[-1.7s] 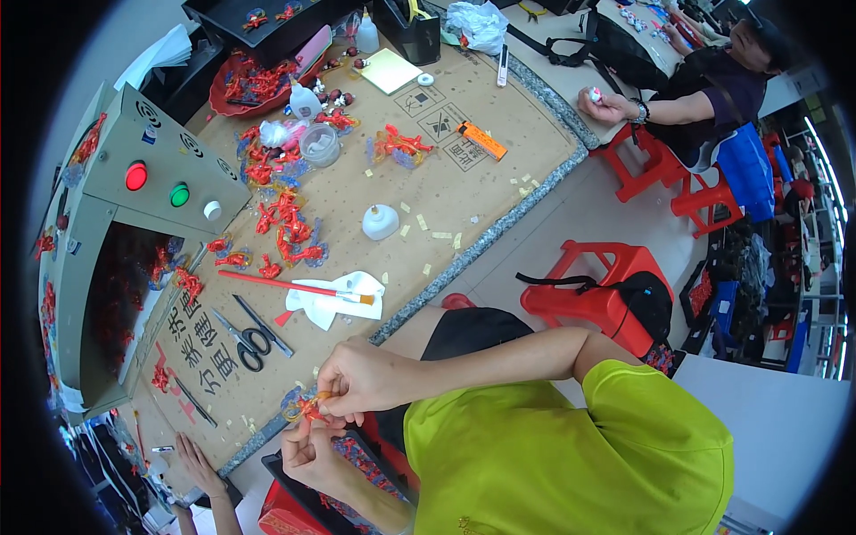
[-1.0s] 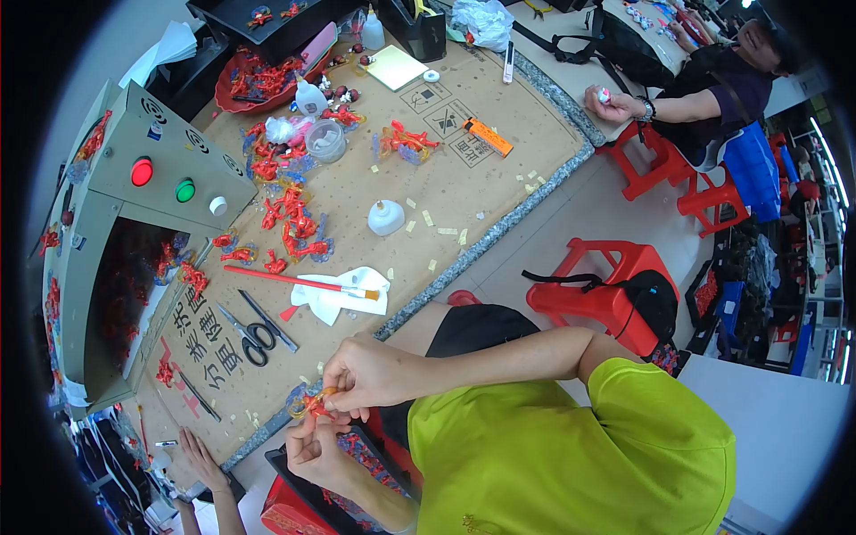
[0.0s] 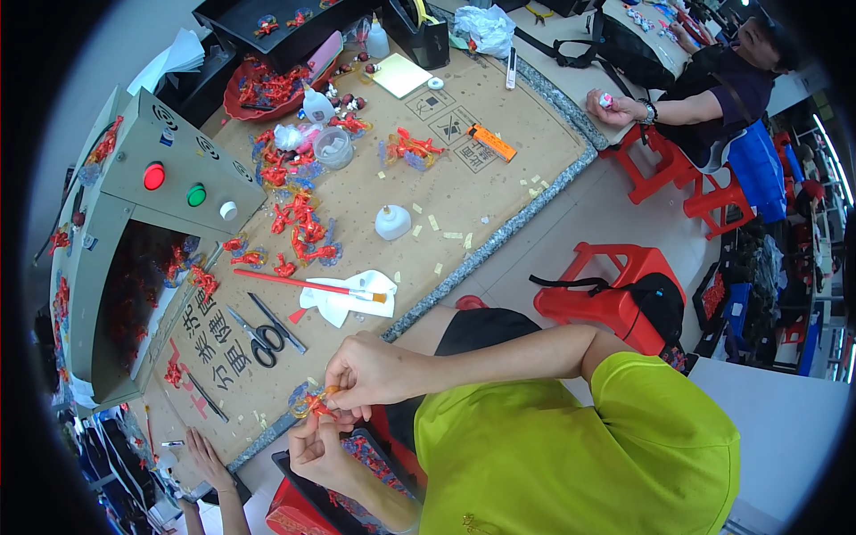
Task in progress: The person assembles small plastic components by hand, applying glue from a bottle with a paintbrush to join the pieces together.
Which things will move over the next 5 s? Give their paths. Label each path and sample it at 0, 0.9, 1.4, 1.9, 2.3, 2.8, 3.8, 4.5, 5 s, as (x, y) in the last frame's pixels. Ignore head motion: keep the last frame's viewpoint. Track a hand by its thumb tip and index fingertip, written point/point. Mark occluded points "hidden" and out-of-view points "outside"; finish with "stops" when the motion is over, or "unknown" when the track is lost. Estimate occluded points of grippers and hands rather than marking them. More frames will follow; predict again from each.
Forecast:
red plastic figurine with amber swirl and translucent blue base: (312, 403) (311, 411) (313, 412) (314, 405) (330, 396) (334, 388) (333, 400) stops
right hand: (333, 401)/(341, 404) (332, 409)/(341, 410) (337, 410)/(346, 412) (341, 408)/(349, 410) (350, 393)/(350, 390) (354, 391)/(352, 388) (353, 400)/(349, 397) (347, 404)/(342, 400) (356, 390)/(355, 396)

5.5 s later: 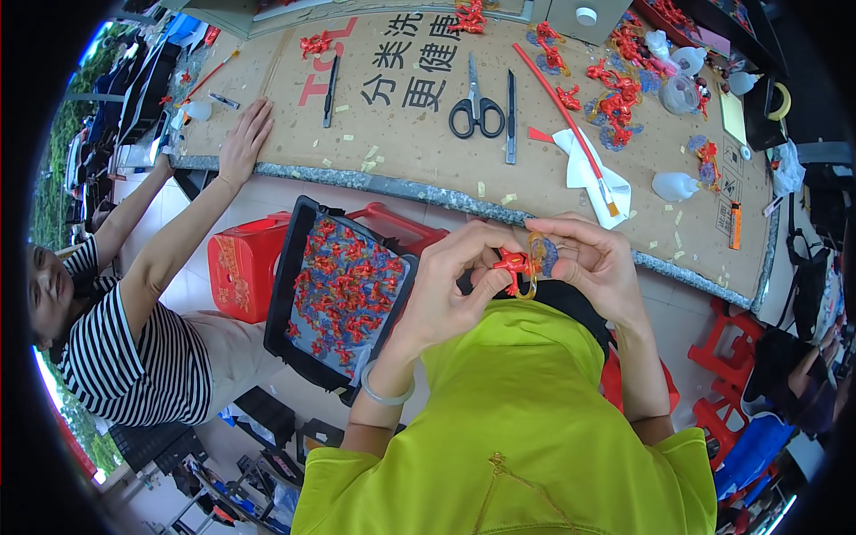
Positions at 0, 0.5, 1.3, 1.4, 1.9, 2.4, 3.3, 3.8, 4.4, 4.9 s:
red plastic figurine with amber swirl and translucent blue base: (527, 262) (523, 280) (525, 300) (526, 303) (533, 318) (532, 318) (535, 307) stops
left hand: (513, 273)/(512, 247) (520, 298)/(510, 265) (519, 309)/(514, 282) (517, 316)/(510, 283) (511, 332)/(514, 290) (505, 329)/(511, 289) (505, 306)/(510, 280) stops
right hand: (547, 267)/(535, 222) (544, 280)/(529, 242) (534, 315)/(532, 260) (532, 324)/(531, 261) (534, 351)/(533, 266) (532, 349)/(531, 265) (532, 328)/(532, 254) stops

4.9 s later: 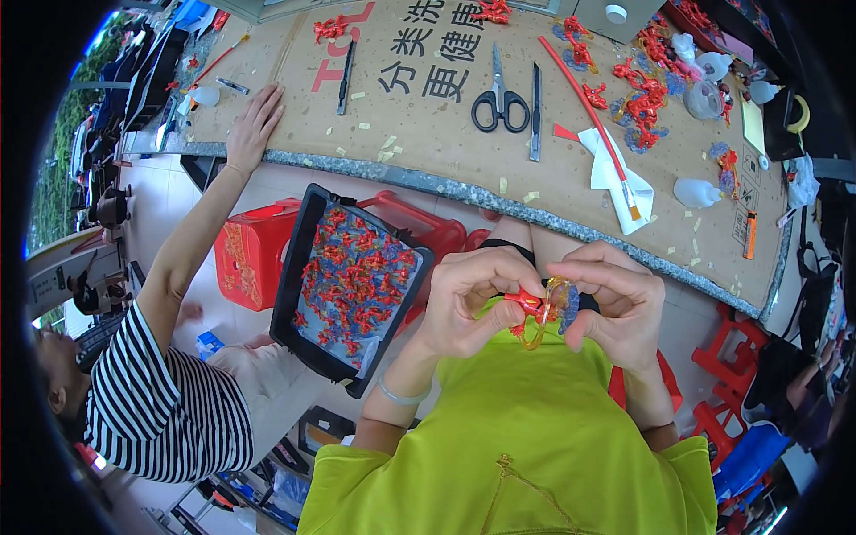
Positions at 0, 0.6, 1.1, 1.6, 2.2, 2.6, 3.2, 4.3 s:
red plastic figurine with amber swirl and translucent blue base: (543, 306) (543, 307) hidden hidden (448, 199) (448, 199) (448, 199) (454, 218)
left hand: (529, 318)/(535, 289) (528, 315)/(534, 287) (491, 264)/(516, 281) (347, 310)/(386, 304) (430, 313)/(436, 308) (427, 286)/(425, 277) (407, 267)/(412, 259) (485, 209)/(473, 207)
right hand: (558, 340)/(556, 264) (557, 340)/(555, 264) (539, 287)/(529, 262) (531, 285)/(512, 311) (648, 353)/(577, 483) (568, 279)/(501, 310) (483, 216)/(450, 192) (459, 207)/(429, 152)

